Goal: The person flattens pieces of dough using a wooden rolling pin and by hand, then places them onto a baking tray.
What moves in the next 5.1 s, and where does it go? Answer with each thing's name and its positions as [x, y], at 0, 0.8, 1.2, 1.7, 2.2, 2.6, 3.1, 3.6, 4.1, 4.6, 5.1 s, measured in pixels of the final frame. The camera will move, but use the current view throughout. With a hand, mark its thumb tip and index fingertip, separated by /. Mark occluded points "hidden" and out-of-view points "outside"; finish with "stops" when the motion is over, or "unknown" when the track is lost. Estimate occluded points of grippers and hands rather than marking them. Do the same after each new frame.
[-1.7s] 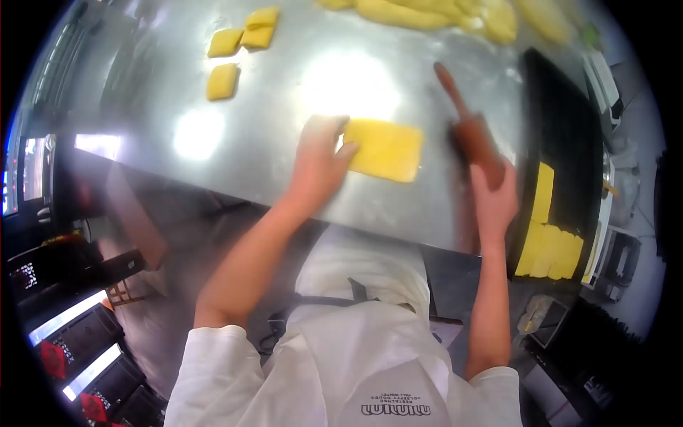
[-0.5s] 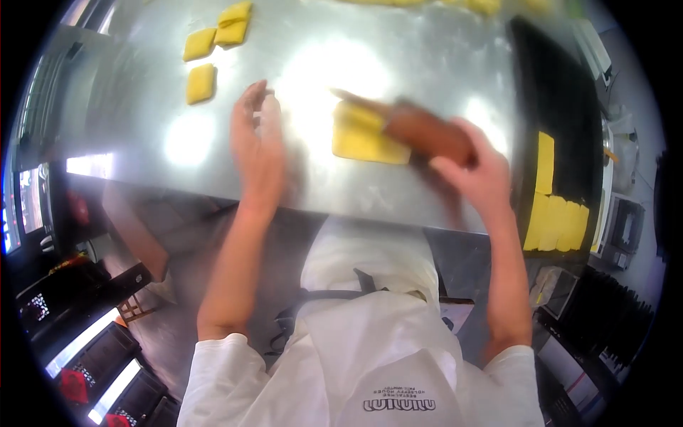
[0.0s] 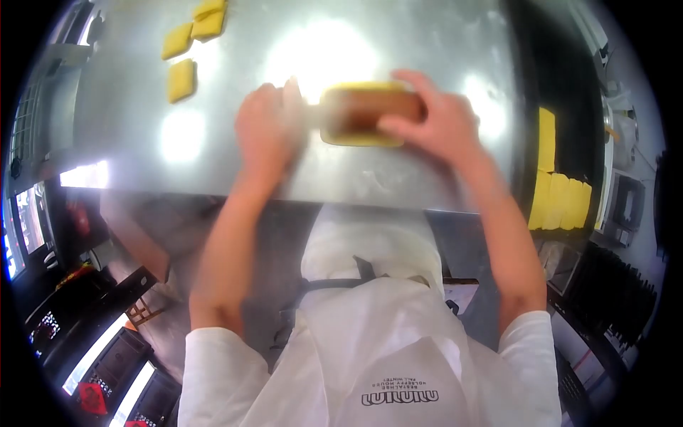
wooden rolling pin: [374, 111] [479, 97] [490, 91] stops
flat yellow dough sheet: [363, 114] [372, 114] [408, 131] [391, 119] [391, 122] [391, 123] [392, 124] [390, 125] [388, 122] [389, 123] [396, 127]
left hand: [290, 90]/[286, 107] [357, 102]/[343, 93] [408, 179]/[422, 154] [410, 155]/[398, 100] [402, 143]/[392, 98] [414, 142]/[413, 95] [419, 139]/[412, 96] [407, 134]/[406, 100] [364, 97]/[369, 82] [409, 152]/[403, 105] [413, 127]/[414, 84]
right hand: [383, 122]/[398, 79] [513, 120]/[506, 116] [519, 117]/[510, 118] [452, 108]/[452, 85] [432, 95]/[430, 74] [429, 107]/[430, 86] [437, 111]/[440, 93] [432, 110]/[430, 92] [417, 94]/[416, 87] [419, 100]/[422, 84] [495, 128]/[521, 112]

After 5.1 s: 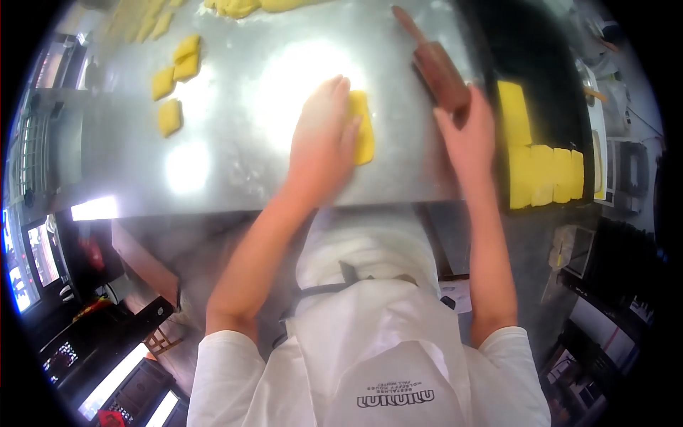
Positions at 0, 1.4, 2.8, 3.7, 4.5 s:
wooden rolling pin: [442, 77] [346, 120] [426, 60] stops
left hand: [356, 125]/[348, 86] [280, 112]/[275, 126] [389, 156]/[353, 99] [349, 135]/[329, 96] [316, 148]/[303, 121]
right hand: [446, 110]/[471, 88] [358, 119]/[369, 93] [430, 83]/[455, 68] [361, 91]/[357, 81] [376, 84]/[386, 69]

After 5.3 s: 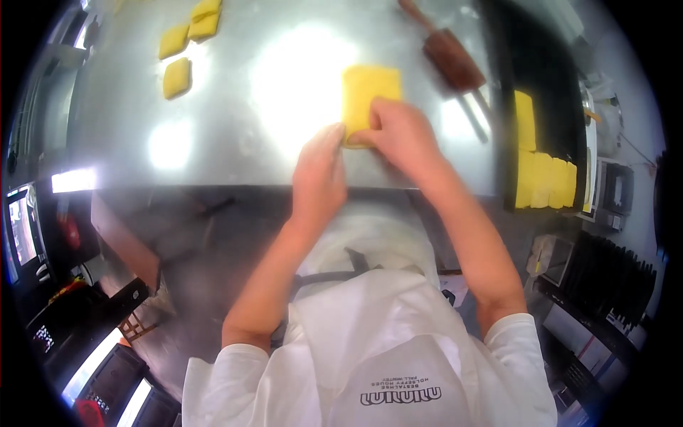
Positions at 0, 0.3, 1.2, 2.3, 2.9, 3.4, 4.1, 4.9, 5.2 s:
flat yellow dough sheet: [371, 106] [371, 108] [379, 111] [366, 107] [384, 106] [503, 84] [542, 132] stops
left hand: [332, 153]/[337, 129] [349, 166]/[350, 134] [393, 180]/[388, 138] [386, 76]/[380, 63] [391, 90]/[384, 75] [528, 50]/[523, 44] [560, 113]/[552, 105] [553, 111]/[557, 97] [550, 150]/[553, 121]
right hand: [357, 142]/[381, 129] [397, 118]/[422, 121] [401, 156]/[420, 147] [447, 154]/[450, 151] [431, 107]/[423, 86] [526, 98]/[518, 96] [556, 141]/[553, 151] [571, 148]/[567, 152] [568, 139]/[564, 136]

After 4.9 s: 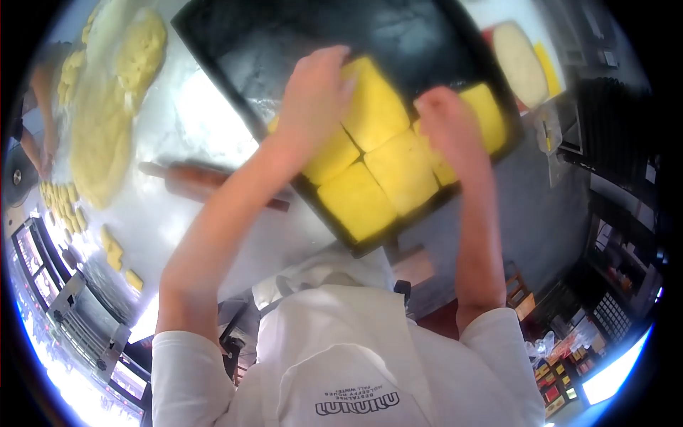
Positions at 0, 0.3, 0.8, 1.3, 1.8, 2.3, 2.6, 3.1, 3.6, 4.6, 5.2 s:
flat yellow dough sheet: [369, 104] [365, 103] [362, 103] [361, 105] [362, 104] [361, 104] [362, 105] [356, 108] stops
small yellow dough piece: [108, 237] [108, 237] [108, 237] [108, 237] [108, 237] [108, 237] [108, 237] [108, 237] [108, 237] [132, 223] [163, 238]
left hand: [349, 79]/[342, 49] [372, 148]/[352, 100] [356, 142]/[349, 99] [369, 148]/[346, 97] [370, 168]/[364, 117] [375, 179]/[372, 129] [363, 155]/[348, 103] [312, 212]/[294, 169] [165, 257]/[147, 244] [138, 238]/[118, 232] [164, 247]/[144, 228]
right hand: [420, 105]/[421, 110] [408, 92]/[404, 85] [406, 73]/[404, 62] [361, 68]/[365, 58] [394, 69]/[390, 57] [402, 73]/[400, 59] [383, 64]/[376, 56] [378, 72]/[364, 60] [211, 178]/[198, 150] [211, 196]/[199, 172] [211, 198]/[206, 169]

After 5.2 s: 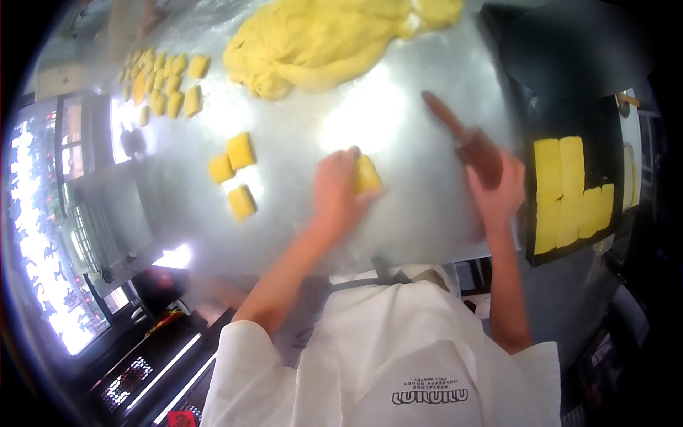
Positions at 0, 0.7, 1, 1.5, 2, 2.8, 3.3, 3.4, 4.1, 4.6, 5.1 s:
wooden rolling pin: [482, 157] [480, 158] [478, 158] [477, 159] [469, 157] [386, 183] [393, 163] [419, 135] [450, 137] [445, 155] [424, 194]
small yellow dough piece: [363, 175] [360, 174] [336, 141] [378, 176] [385, 185] [383, 182] [383, 182] [383, 182] [387, 201] [395, 200] [393, 207]
left hand: [374, 185]/[357, 150] [359, 179]/[350, 159] [345, 145]/[327, 126] [410, 205]/[397, 179] [422, 185]/[383, 152] [340, 189]/[338, 205] [328, 162]/[324, 167] [338, 156]/[325, 151] [404, 208]/[365, 182] [420, 198]/[372, 172] [345, 213]/[327, 194]
right hand: [474, 168]/[500, 145] [473, 173]/[496, 146] [474, 175]/[498, 149] [475, 179]/[497, 148] [469, 183]/[490, 153] [390, 188]/[389, 145] [403, 141]/[410, 120] [439, 124]/[440, 112] [467, 156]/[476, 135] [453, 184]/[474, 152] [433, 221]/[444, 180]

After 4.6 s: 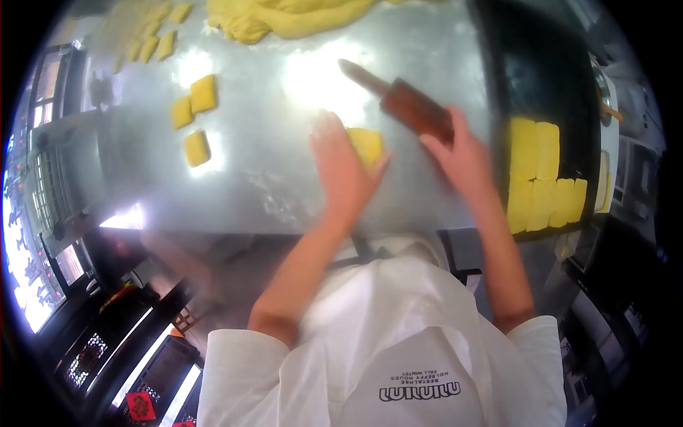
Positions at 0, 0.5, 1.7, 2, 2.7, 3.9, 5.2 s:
wooden rolling pin: [417, 112] [391, 146] [432, 76] [438, 88] [433, 98] [436, 95] [435, 87]
small yellow dough piece: [360, 149] [357, 156] [356, 120] [358, 123] [271, 63] [304, 36] [337, 107]
left hand: [387, 151]/[339, 116] [304, 153]/[287, 132] [347, 91]/[330, 77] [360, 114]/[346, 100] [330, 57]/[322, 26] outside [323, 127]/[318, 116]
right hand: [425, 139]/[448, 111] [401, 174]/[415, 133] [454, 85]/[456, 82] [451, 104]/[465, 90] [443, 118]/[461, 94] [449, 111]/[465, 94] [452, 103]/[465, 92]

